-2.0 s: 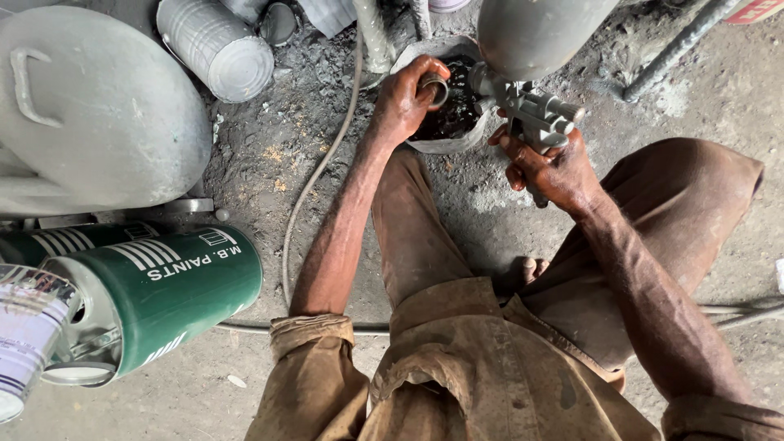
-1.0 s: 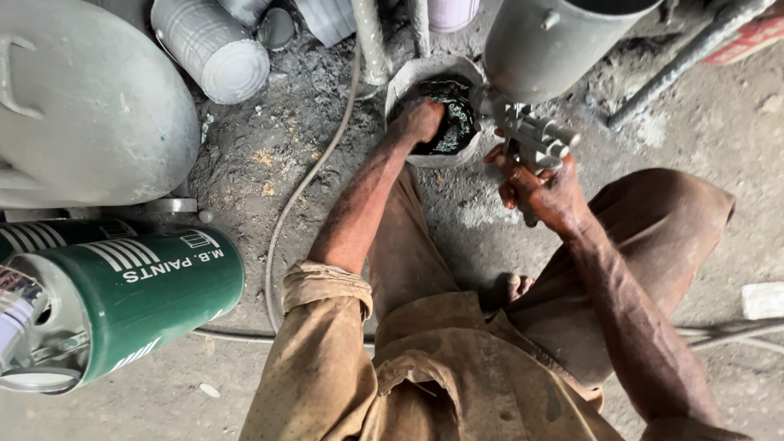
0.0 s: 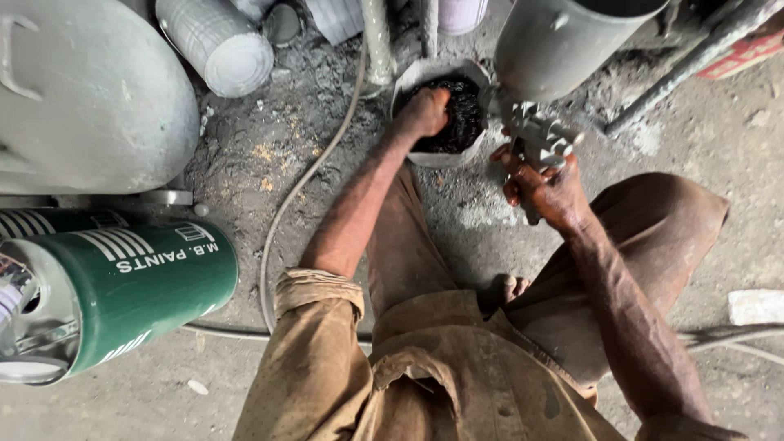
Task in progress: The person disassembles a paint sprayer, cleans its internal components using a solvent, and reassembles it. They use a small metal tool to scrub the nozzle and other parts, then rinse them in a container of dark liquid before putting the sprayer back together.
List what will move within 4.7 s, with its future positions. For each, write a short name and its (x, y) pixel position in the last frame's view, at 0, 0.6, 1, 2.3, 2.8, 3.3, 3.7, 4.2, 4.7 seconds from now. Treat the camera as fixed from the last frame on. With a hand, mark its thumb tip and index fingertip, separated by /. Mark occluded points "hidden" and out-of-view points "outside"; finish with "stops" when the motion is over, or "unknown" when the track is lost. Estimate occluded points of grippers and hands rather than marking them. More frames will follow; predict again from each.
silver paint spray gun with cup: (534, 93) (529, 95) (529, 96) (535, 95) (562, 91) (569, 90) (569, 92) (503, 113) (461, 111)
small round metal air cap: hidden (438, 102) (442, 103) (458, 140) hidden hidden hidden (464, 191) (464, 191)
left hand: (455, 95)/(452, 103) (444, 111)/(449, 85) (450, 124)/(446, 84) (472, 149)/(465, 119) (487, 176)/(487, 176) (475, 180)/(481, 170) (471, 134)/(472, 121) (416, 115)/(423, 115) (403, 115)/(416, 113)
right hand: (508, 158)/(505, 141) (511, 156)/(508, 144) (510, 156)/(508, 138) (509, 153)/(504, 135) (531, 159)/(511, 149) (572, 169)/(524, 170) (569, 168)/(524, 176) (483, 176)/(471, 174) (456, 171)/(452, 157)

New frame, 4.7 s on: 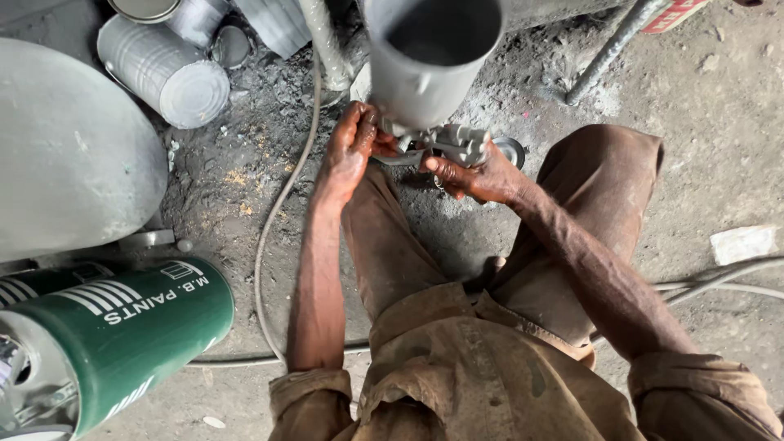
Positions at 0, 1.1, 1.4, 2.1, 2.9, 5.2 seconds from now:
silver paint spray gun with cup: (423, 104) (426, 86) (424, 83) (423, 84) (433, 76) (360, 181)
left hand: (368, 118)/(380, 113) (370, 121)/(372, 113) (365, 127)/(365, 110) (369, 123)/(369, 115) (383, 110)/(384, 97) (393, 206)/(370, 186)
right hand: (429, 165)/(424, 150) (429, 157)/(419, 166) (430, 154)/(418, 157) (428, 154)/(416, 150) (436, 145)/(427, 138) outside

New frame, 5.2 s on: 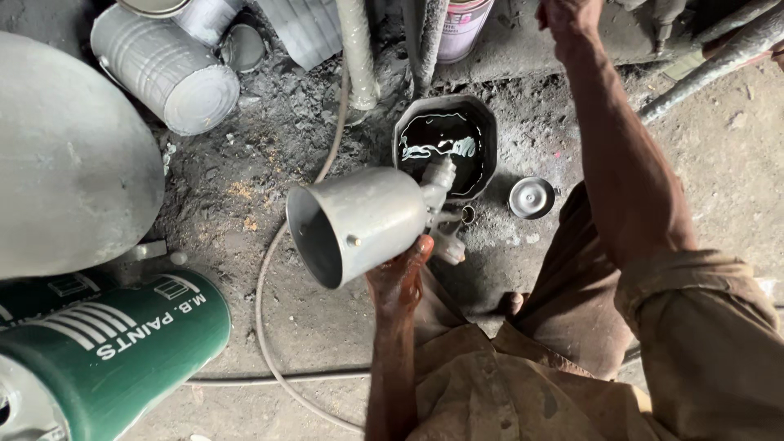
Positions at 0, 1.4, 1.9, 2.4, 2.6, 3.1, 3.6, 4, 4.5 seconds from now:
thin metal cleaning wire: hidden (474, 178) (469, 158) (473, 218) (473, 240) (471, 238) (469, 243) (447, 228) (461, 236)
right hand: outside (483, 177)/(479, 165) (483, 150)/(483, 140) (491, 208)/(497, 194) (501, 242)/(505, 222) (497, 234)/(499, 216) (488, 241)/(495, 231) (463, 232)/(460, 229) (479, 245)/(471, 234)

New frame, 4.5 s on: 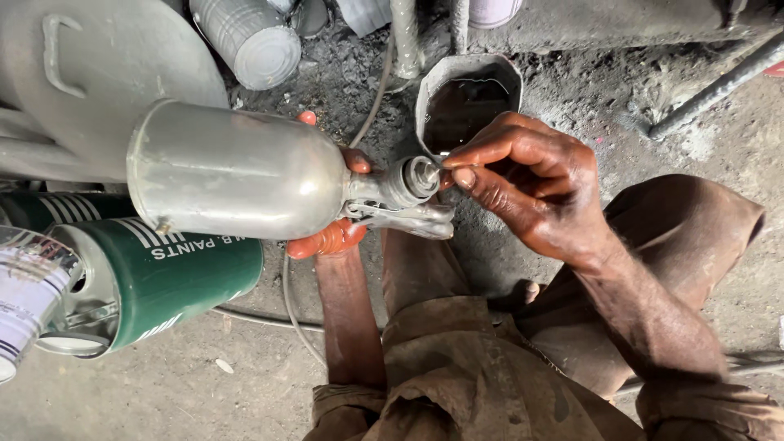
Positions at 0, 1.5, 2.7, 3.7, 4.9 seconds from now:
thin metal cleaning wire: (441, 168) (509, 153) (482, 168) (460, 186) (496, 150)
right hand: (458, 181)/(451, 167) (534, 155)/(535, 145) (504, 176)/(505, 166) (480, 199)/(476, 186) (511, 155)/(510, 139)

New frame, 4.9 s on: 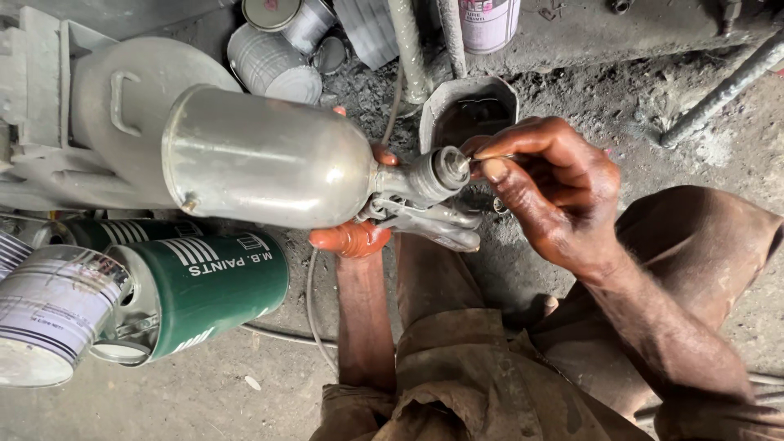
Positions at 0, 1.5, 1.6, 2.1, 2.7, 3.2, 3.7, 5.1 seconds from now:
silver paint spray gun with cup: (325, 174) (320, 168) (319, 165) (320, 164) (322, 162) (313, 161) (321, 164) (325, 158)
thin metal cleaning wire: (480, 159) (488, 174) (490, 167) (475, 171) (464, 176) (463, 172) (465, 171) (479, 170)
left hand: (297, 190)/(295, 103) (311, 234)/(320, 152) (310, 234)/(320, 150) (307, 237)/(321, 152) (296, 234)/(311, 141) (276, 226)/(315, 130) (285, 226)/(324, 133) (293, 220)/(341, 144)
right hand: (494, 163)/(493, 148) (516, 169)/(514, 164) (504, 164)/(506, 156) (488, 175)/(490, 166) (478, 179)/(480, 170) (479, 195)/(463, 176) (480, 181)/(473, 172) (493, 177)/(492, 167)

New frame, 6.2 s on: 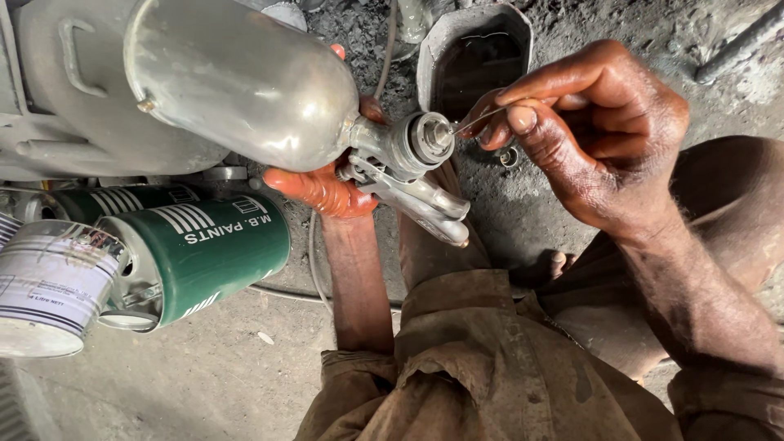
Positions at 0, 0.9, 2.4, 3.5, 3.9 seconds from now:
silver paint spray gun with cup: (309, 113) (313, 106) (286, 123) (312, 106) (295, 126)
thin metal cleaning wire: (485, 116) (488, 109) (487, 105) (504, 110) (474, 140)
left hand: (262, 180)/(298, 82) (263, 170)/(308, 80) (257, 198)/(287, 82) (264, 180)/(310, 59) (262, 182)/(306, 61)
right hand: (526, 119)/(525, 102) (519, 113)/(527, 100) (513, 108)/(515, 102) (535, 118)/(544, 101) (498, 152)/(499, 135)

